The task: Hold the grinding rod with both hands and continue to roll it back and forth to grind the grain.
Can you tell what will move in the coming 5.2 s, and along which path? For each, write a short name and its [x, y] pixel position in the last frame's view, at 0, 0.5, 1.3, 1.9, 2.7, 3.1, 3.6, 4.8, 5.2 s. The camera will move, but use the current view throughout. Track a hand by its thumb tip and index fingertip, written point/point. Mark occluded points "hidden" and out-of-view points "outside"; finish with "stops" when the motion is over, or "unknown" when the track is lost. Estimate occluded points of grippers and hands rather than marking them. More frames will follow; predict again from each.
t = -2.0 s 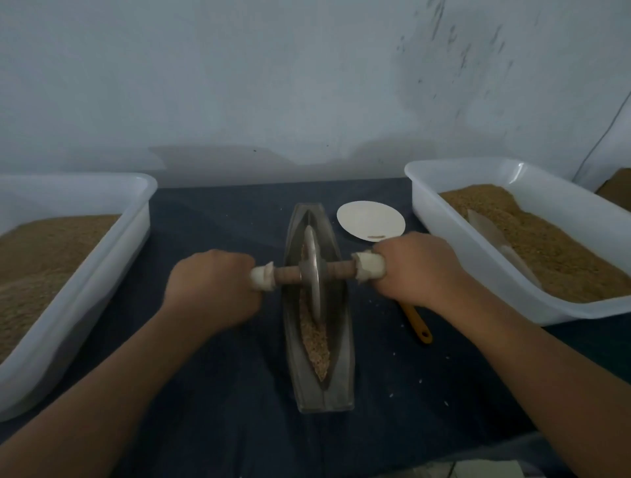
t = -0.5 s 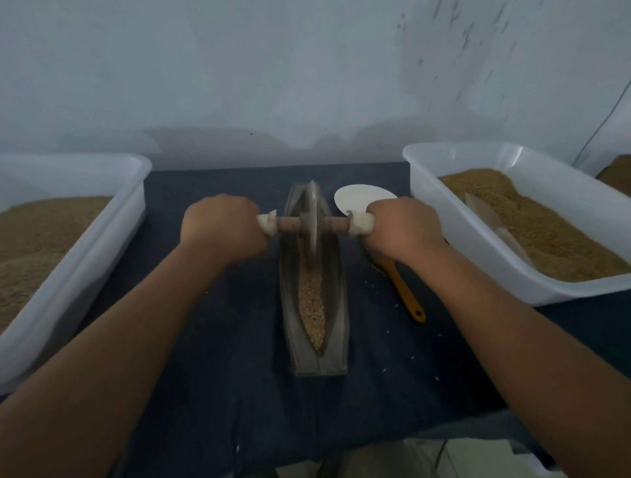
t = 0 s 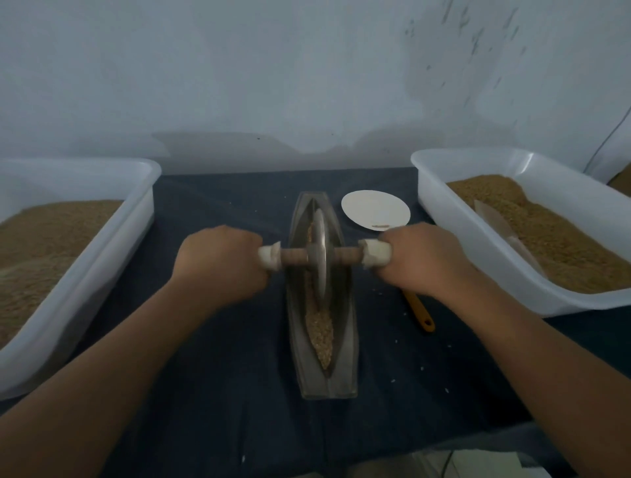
metal grinding wheel with wooden handles: [320, 256] [319, 285] [321, 250] [320, 249] [317, 230] [320, 257] [323, 281] [322, 281] [324, 248]
left hand: [262, 261]/[243, 266] [253, 296]/[226, 298] [264, 262]/[245, 265] [263, 258]/[246, 260] [266, 239]/[251, 243] [261, 267]/[242, 271] [255, 292]/[232, 293] [257, 292]/[231, 295] [267, 249]/[251, 251]
right hand: [371, 265]/[387, 264] [388, 291]/[398, 291] [371, 259]/[386, 259] [368, 260]/[386, 259] [370, 234]/[383, 235] [371, 267]/[388, 266] [379, 291]/[391, 288] [378, 291]/[395, 288] [369, 259]/[388, 260]

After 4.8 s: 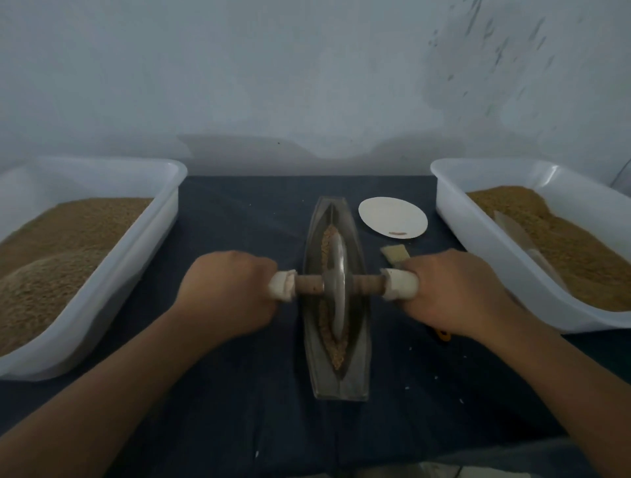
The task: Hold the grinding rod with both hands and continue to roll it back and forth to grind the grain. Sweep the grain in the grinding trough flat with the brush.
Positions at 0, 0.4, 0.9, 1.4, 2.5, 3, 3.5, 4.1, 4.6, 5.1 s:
metal grinding wheel with wooden handles: [338, 285] [341, 252] [332, 234] [332, 237] [333, 262] [333, 275] [329, 268] [294, 229] [268, 213] [295, 225]
orange-handled brush: [400, 260] [400, 260] [400, 260] [400, 260] [400, 260] [400, 260] [419, 291] [431, 234] [358, 215] [360, 224]
left hand: [274, 293]/[249, 294] [285, 251]/[269, 252] [290, 233]/[270, 243] [285, 243]/[267, 247] [277, 269]/[257, 273] [275, 283]/[258, 288] [280, 278]/[274, 291] [271, 286]/[259, 291] [260, 280]/[251, 282] [270, 284]/[258, 285]
right hand: [395, 297]/[411, 295] [386, 264]/[404, 267] [384, 242]/[397, 240] [387, 246]/[399, 244] [387, 274]/[403, 272] [382, 294]/[399, 277] [419, 263]/[435, 284] [429, 260]/[422, 252] [358, 199]/[361, 229] [371, 202]/[358, 231]

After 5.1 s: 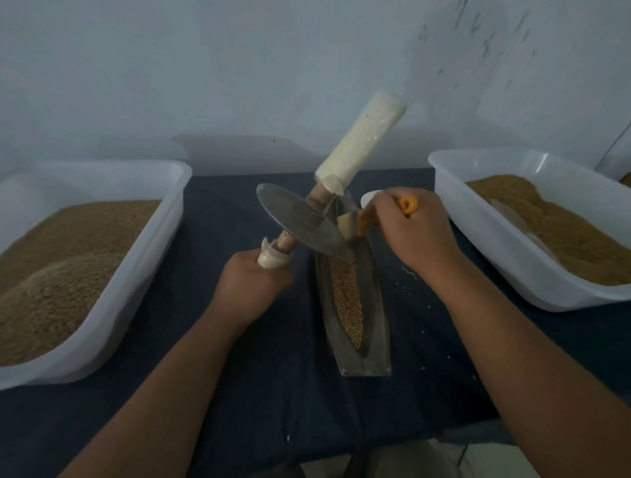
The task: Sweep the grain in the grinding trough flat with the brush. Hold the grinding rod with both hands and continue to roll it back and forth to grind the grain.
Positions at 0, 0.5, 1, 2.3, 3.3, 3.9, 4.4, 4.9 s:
metal grinding wheel with wooden handles: [306, 220] [291, 210] [290, 212] [299, 214] [307, 219] [312, 225] [321, 235] [341, 261]
orange-handled brush: [370, 216] [371, 215] [359, 231] [371, 258] [377, 258] [452, 247] [448, 281] [454, 282]
right hand: [381, 194]/[369, 223] [382, 189]/[373, 222] [362, 204]/[363, 234] [365, 219]/[368, 255] [374, 218]/[375, 253] [467, 230]/[445, 235] [443, 306]/[430, 267] [397, 266]/[394, 250]

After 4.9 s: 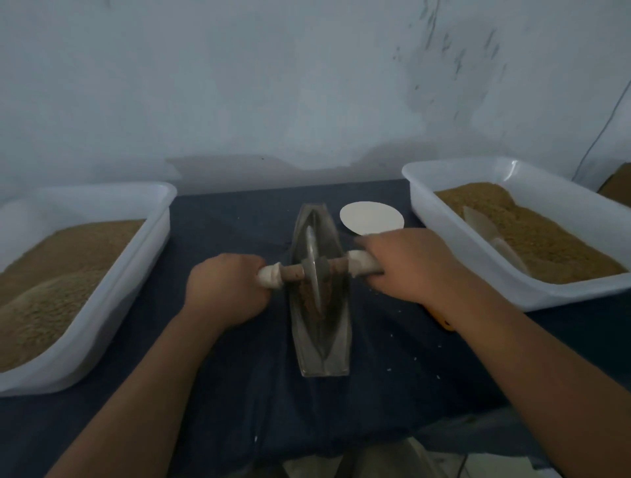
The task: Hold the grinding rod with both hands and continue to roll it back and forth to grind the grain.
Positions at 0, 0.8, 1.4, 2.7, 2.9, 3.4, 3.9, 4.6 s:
metal grinding wheel with wooden handles: [314, 270] [319, 264] [321, 267] [313, 249] [317, 247] [321, 236] [317, 244] [310, 239]
left hand: [266, 279]/[252, 285] [269, 275]/[251, 278] [267, 276]/[249, 279] [267, 265]/[251, 270] [272, 257]/[256, 262] [279, 243]/[260, 245] [273, 252]/[253, 260] [272, 250]/[256, 258]
right hand: [366, 273]/[364, 258] [361, 268]/[379, 273] [371, 270]/[387, 273] [362, 239]/[378, 243] [360, 243]/[372, 253] [363, 236]/[375, 243] [358, 235]/[375, 243] [365, 238]/[377, 236]

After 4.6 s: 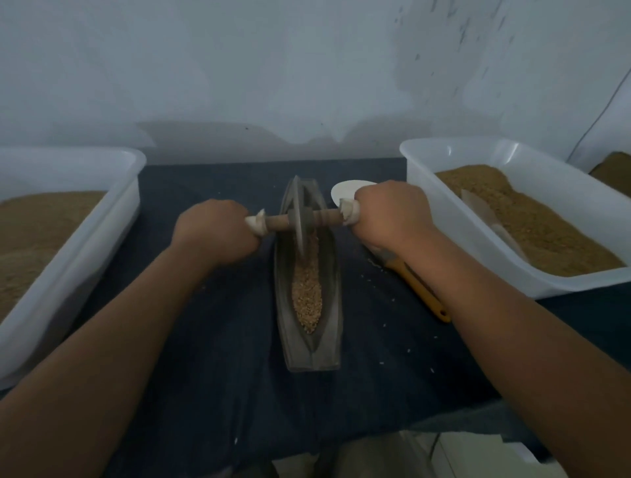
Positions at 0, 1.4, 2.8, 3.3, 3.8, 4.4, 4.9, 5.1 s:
metal grinding wheel with wooden handles: [300, 220] [309, 241] [309, 265] [311, 244] [302, 224] [304, 223] [306, 228] [309, 230]
left hand: [257, 230]/[238, 239] [254, 245]/[236, 249] [249, 275]/[221, 280] [253, 250]/[233, 252] [252, 234]/[235, 240] [256, 229]/[237, 234] [254, 237]/[236, 240] [254, 238]/[239, 242]
right hand: [359, 220]/[372, 219] [360, 239]/[378, 248] [370, 266]/[379, 268] [365, 247]/[380, 255] [361, 218]/[375, 225] [358, 223]/[375, 229] [358, 229]/[372, 234] [360, 232]/[374, 239]

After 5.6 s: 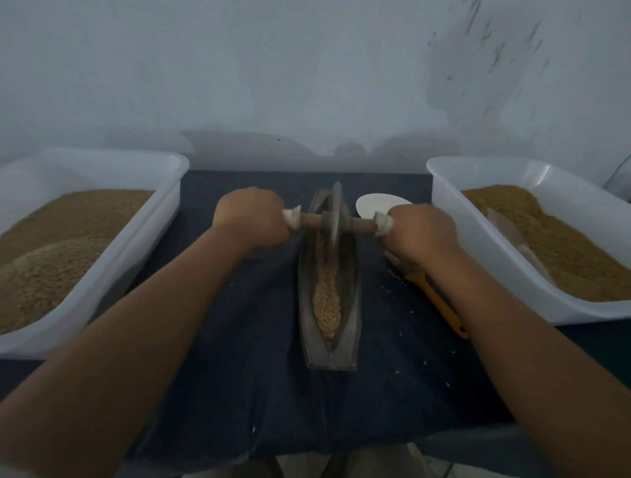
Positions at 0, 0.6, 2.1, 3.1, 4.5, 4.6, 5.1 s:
metal grinding wheel with wooden handles: [335, 223] [334, 222] [337, 255] [334, 234] [327, 229] [327, 241] [331, 230]
left hand: [289, 226]/[269, 228] [291, 220]/[267, 226] [276, 258]/[261, 258] [285, 235]/[266, 240] [281, 238]/[267, 243] [276, 253]/[261, 257] [283, 232]/[267, 239]
right hand: [378, 223]/[395, 238] [380, 226]/[393, 237] [389, 268]/[403, 274] [382, 238]/[392, 246] [388, 228]/[398, 235] [391, 244]/[401, 250] [384, 231]/[398, 240]

